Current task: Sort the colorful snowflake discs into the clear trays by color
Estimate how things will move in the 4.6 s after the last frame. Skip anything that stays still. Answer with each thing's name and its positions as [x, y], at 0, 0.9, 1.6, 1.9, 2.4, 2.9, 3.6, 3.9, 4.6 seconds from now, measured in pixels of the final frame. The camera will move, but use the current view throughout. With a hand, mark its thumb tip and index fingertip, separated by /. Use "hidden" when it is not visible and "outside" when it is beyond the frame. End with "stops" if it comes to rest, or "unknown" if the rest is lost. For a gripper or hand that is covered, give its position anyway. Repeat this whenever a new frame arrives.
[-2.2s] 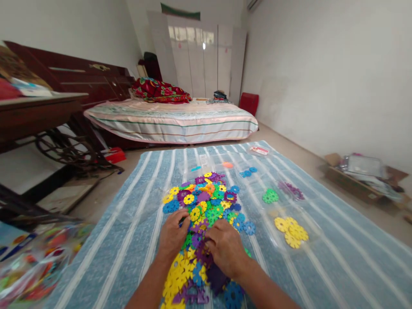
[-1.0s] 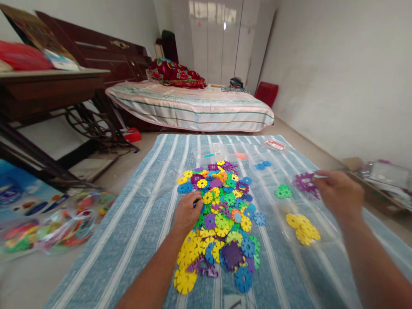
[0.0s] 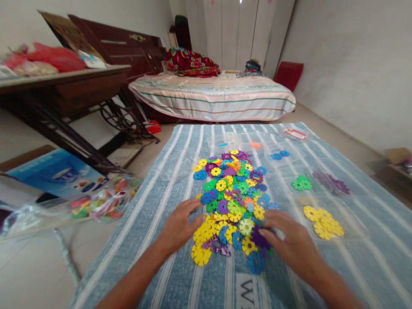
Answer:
bunch of yellow snowflake discs: [205, 231] [217, 218] [214, 207] [214, 207] hidden hidden hidden hidden hidden
purple snowflake disc: hidden hidden hidden hidden hidden hidden [278, 195] [333, 180] [322, 175]
left hand: [203, 216]/[203, 207] [220, 226]/[217, 208] [209, 192]/[207, 187] stops
right hand: [264, 230]/[264, 231] [271, 229]/[266, 228] [258, 214]/[254, 207] [241, 203]/[241, 195] [281, 207]/[276, 202] [254, 228]/[251, 221] [289, 203]/[290, 202] [341, 178]/[350, 182] [237, 220]/[238, 207]

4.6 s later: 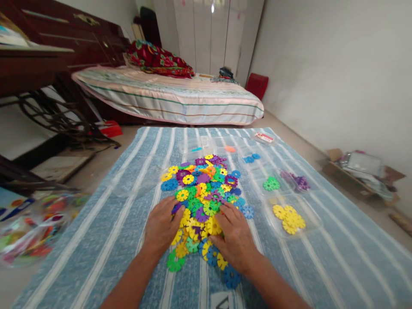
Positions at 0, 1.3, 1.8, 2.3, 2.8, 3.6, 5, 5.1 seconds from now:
right hand: [213, 235]/[213, 220] [216, 235]/[217, 218] [242, 221]/[237, 218] [233, 221]/[231, 215] [226, 214]/[222, 215] [223, 186]/[225, 189] [225, 204]/[228, 204] [215, 206]/[222, 206]

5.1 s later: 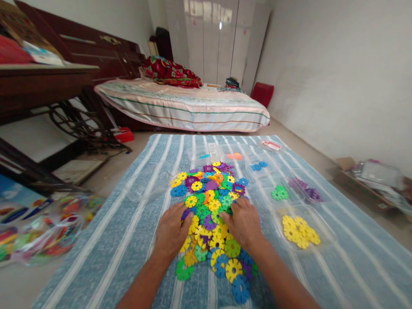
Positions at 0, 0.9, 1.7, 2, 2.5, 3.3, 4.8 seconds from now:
green snowflake disc: hidden hidden [274, 187] [274, 198] stops
lime green snowflake disc: hidden hidden hidden hidden [219, 225] hidden [148, 222]
clear plastic tray: hidden [147, 185] [147, 185] [147, 185] [147, 185] [128, 201] [140, 225]
left hand: [191, 214]/[189, 208] [191, 215]/[190, 210] [191, 215]/[191, 210] [191, 215]/[190, 210] [190, 216]/[190, 210] [136, 222]/[141, 218] [141, 219]/[142, 224]
right hand: [224, 213]/[230, 213] [235, 199]/[237, 197] [265, 185]/[268, 182] [223, 221]/[226, 213] [221, 224]/[221, 228] [236, 222]/[234, 222] [236, 220]/[234, 222]

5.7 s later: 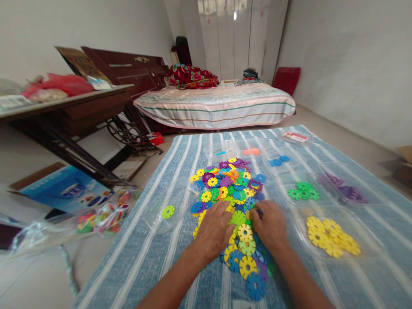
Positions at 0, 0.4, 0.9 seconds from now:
left hand: [232, 227]/[233, 219] [233, 214]/[234, 214] [241, 223]/[240, 210]

